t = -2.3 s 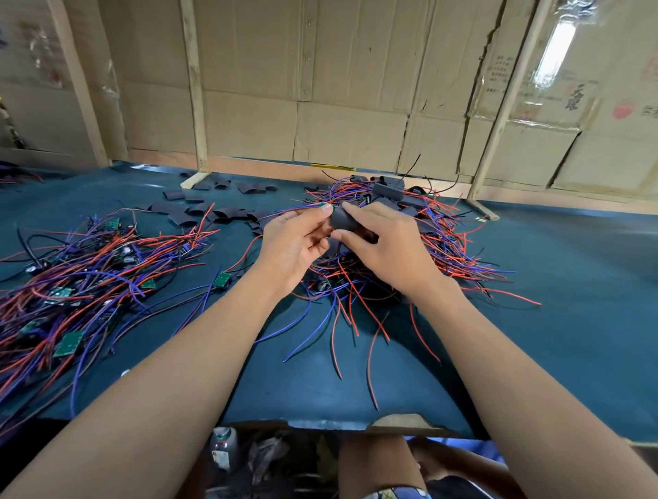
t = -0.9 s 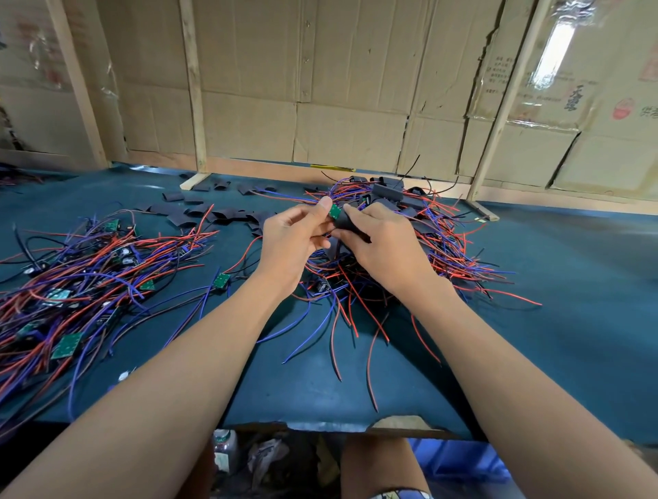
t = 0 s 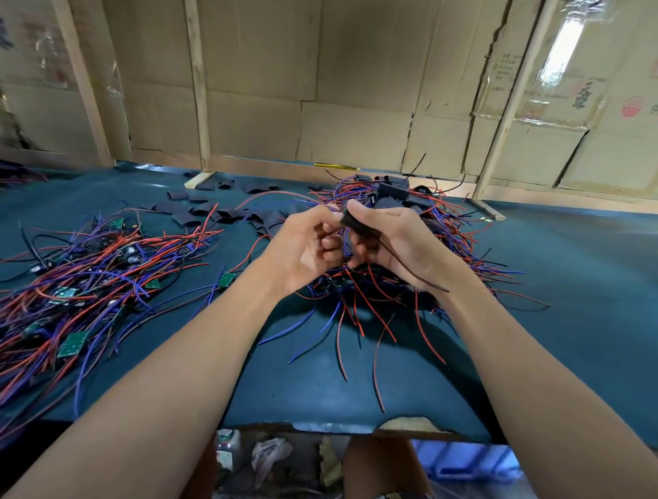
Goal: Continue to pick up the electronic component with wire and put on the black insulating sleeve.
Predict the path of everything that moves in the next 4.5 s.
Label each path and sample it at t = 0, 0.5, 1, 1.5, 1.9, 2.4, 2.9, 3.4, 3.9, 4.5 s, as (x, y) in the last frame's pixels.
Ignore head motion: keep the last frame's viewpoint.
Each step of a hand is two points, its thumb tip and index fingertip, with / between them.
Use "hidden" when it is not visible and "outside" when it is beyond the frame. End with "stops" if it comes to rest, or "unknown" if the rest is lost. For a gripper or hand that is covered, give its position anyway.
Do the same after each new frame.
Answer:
green circuit board with wires: (350, 220) (404, 155) hidden hidden hidden hidden hidden hidden hidden hidden
black insulating sleeve: (359, 224) (402, 154) hidden hidden hidden hidden hidden hidden hidden hidden
green circuit board with wires: (226, 279) (226, 279) (219, 227) (212, 178) (296, 152) (318, 177) (387, 173) (373, 192) (398, 170) (422, 173)
black insulating sleeve: hidden hidden hidden hidden hidden hidden hidden hidden (305, 211) (308, 231)
left hand: (342, 219)/(340, 223) (331, 236)/(338, 239) (236, 292)/(212, 267) (211, 176)/(205, 169) (293, 162)/(300, 159) (321, 194)/(322, 186) (286, 245)/(290, 218) (272, 239)/(272, 236) (309, 219)/(318, 207) (314, 238)/(324, 228)
right hand: (347, 207)/(340, 230) (410, 163)/(396, 156) (352, 203)/(344, 183) (326, 230)/(314, 219) (364, 187)/(357, 177) (324, 194)/(311, 216) (389, 177)/(382, 172) (374, 194)/(371, 192) (403, 166)/(394, 163) (409, 177)/(410, 167)

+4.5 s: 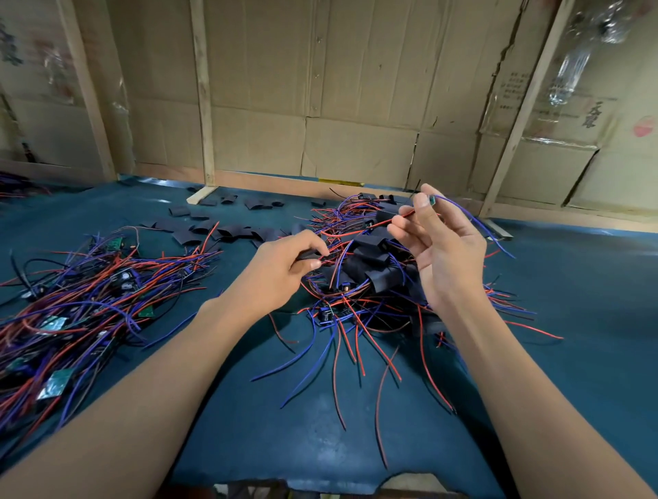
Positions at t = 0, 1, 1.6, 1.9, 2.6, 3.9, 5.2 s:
green circuit board with wires: (430, 201) (431, 211) (439, 205) (439, 206) (439, 205) (438, 203) (400, 229)
black insulating sleeve: (309, 255) (322, 274) (313, 266) (321, 274) (317, 261) (333, 256) (335, 251)
left hand: (316, 262)/(326, 253) (326, 282)/(335, 267) (323, 262)/(334, 254) (314, 266)/(330, 258) (317, 264)/(331, 217) (328, 270)/(348, 215) (338, 263)/(345, 209)
right hand: (415, 203)/(416, 192) (410, 217)/(413, 205) (418, 207)/(414, 195) (418, 207)/(414, 196) (418, 205)/(412, 197) (417, 206)/(413, 210) (374, 231)/(380, 215)

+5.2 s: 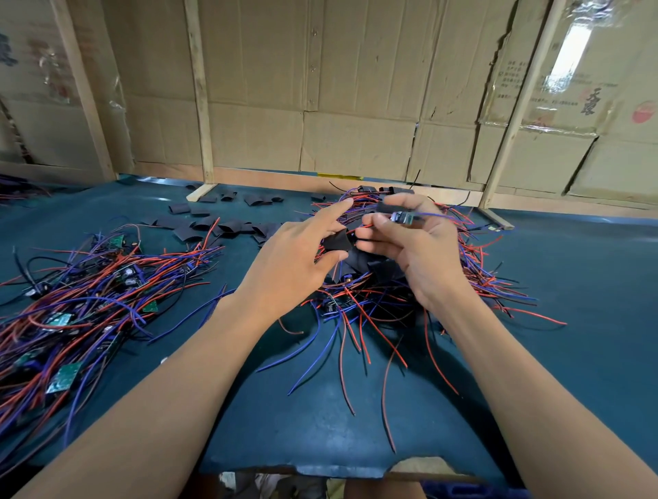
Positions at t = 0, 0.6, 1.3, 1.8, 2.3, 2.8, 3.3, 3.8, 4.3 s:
green circuit board with wires: (402, 218) (364, 223) (355, 223) (354, 231) (352, 233) (354, 232) (353, 235) (350, 233) (346, 236)
left hand: (340, 254)/(346, 199) (337, 244)/(343, 192) (338, 243)/(343, 192) (336, 246)/(347, 194) (333, 247)/(352, 197) (327, 248)/(351, 200) (337, 247)/(355, 199) (339, 247)/(357, 199) (334, 245)/(351, 200)
right hand: (376, 221)/(382, 205) (372, 226)/(364, 202) (363, 221)/(365, 219) (363, 226)/(363, 226) (361, 229)/(361, 228) (362, 227)/(363, 227) (354, 230)/(358, 232) (352, 231)/(358, 235) (352, 236)/(353, 235)

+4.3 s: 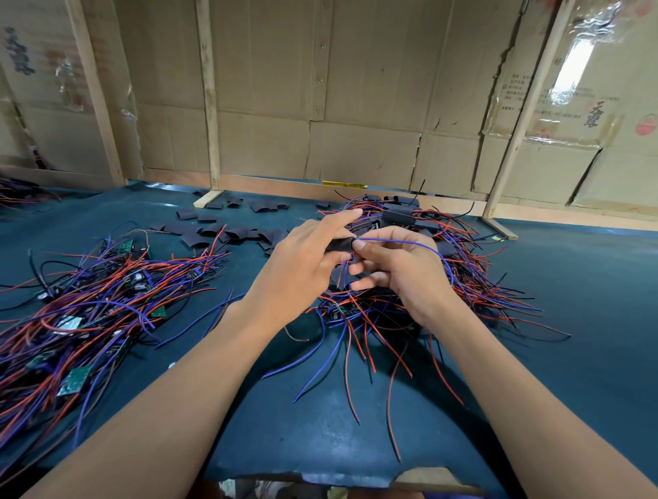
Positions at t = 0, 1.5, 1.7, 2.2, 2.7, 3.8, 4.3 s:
black insulating sleeve: (341, 245) (389, 222) stops
black insulating sleeve: hidden hidden hidden hidden (306, 238) (332, 263) (334, 260)
green circuit board with wires: hidden hidden hidden hidden hidden (186, 263) (196, 222)
left hand: (339, 254)/(357, 210) (303, 248)/(309, 231) (272, 239)/(273, 222) (243, 239)/(251, 236) (320, 232)/(317, 229) (207, 262)/(183, 263) (192, 225)/(186, 234)
right hand: (357, 245)/(358, 245) (435, 212)/(433, 208) (384, 226)/(378, 223) (342, 262)/(335, 256) (321, 261)/(333, 225) (323, 277)/(330, 239) (324, 272)/(332, 235)

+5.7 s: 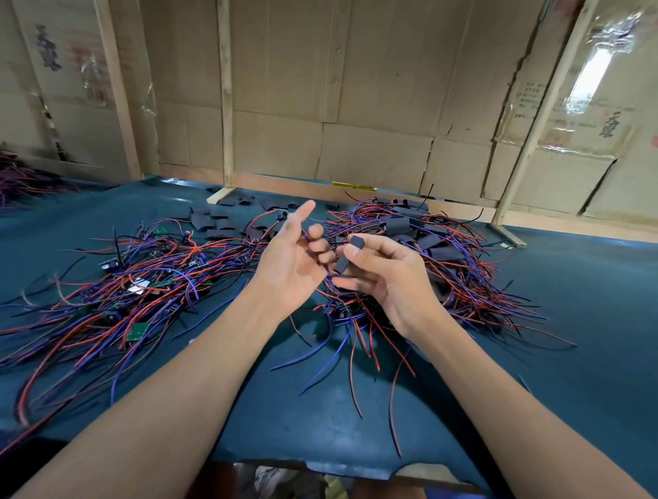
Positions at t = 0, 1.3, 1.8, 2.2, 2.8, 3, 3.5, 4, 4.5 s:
black insulating sleeve: (350, 253) (367, 236) (394, 227) (410, 222) (391, 219) (379, 223) (382, 227) (379, 227) (410, 216)
green circuit board with wires: (304, 235) (332, 239) (321, 257) (324, 245) (335, 215) (351, 219) (359, 226) (365, 226) (405, 216)
left hand: (296, 213)/(315, 205) (349, 229)/(350, 225) (315, 230)/(354, 262) (324, 233)/(323, 245) (335, 216)/(334, 216) (351, 229)/(348, 214) (359, 235)/(353, 219) (360, 237)/(360, 220) (348, 239)/(346, 218)
right hand: (348, 253)/(344, 244) (366, 238)/(379, 235) (391, 225)/(414, 226) (404, 221)/(424, 222) (393, 217)/(404, 208) (383, 223)/(383, 218) (385, 222)/(383, 220) (385, 223)/(382, 220) (406, 213)/(424, 212)

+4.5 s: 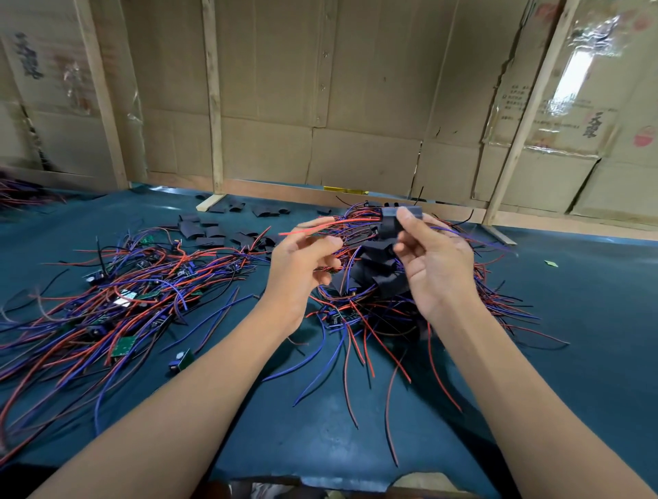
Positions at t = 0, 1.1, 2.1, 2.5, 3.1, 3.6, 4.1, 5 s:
black insulating sleeve: (401, 220) (418, 235) stops
green circuit board with wires: (396, 220) (413, 236) stops
green circuit board with wires: hidden (225, 261) (239, 254) (338, 247) (358, 250) (371, 279) (360, 319) (404, 323)
left hand: (339, 245)/(337, 223) (219, 262)/(207, 247) (258, 143)/(254, 151) (329, 128)/(327, 140) (361, 222)/(352, 258) (353, 234)/(370, 238) (320, 228)/(319, 241) (292, 246)/(280, 242)
right hand: (397, 217)/(415, 216) (461, 222)/(518, 199) (325, 272)/(321, 254) (314, 255)/(310, 247) (359, 226)/(351, 259) (351, 259)/(345, 270) (337, 271)/(304, 285) (347, 256)/(333, 262)

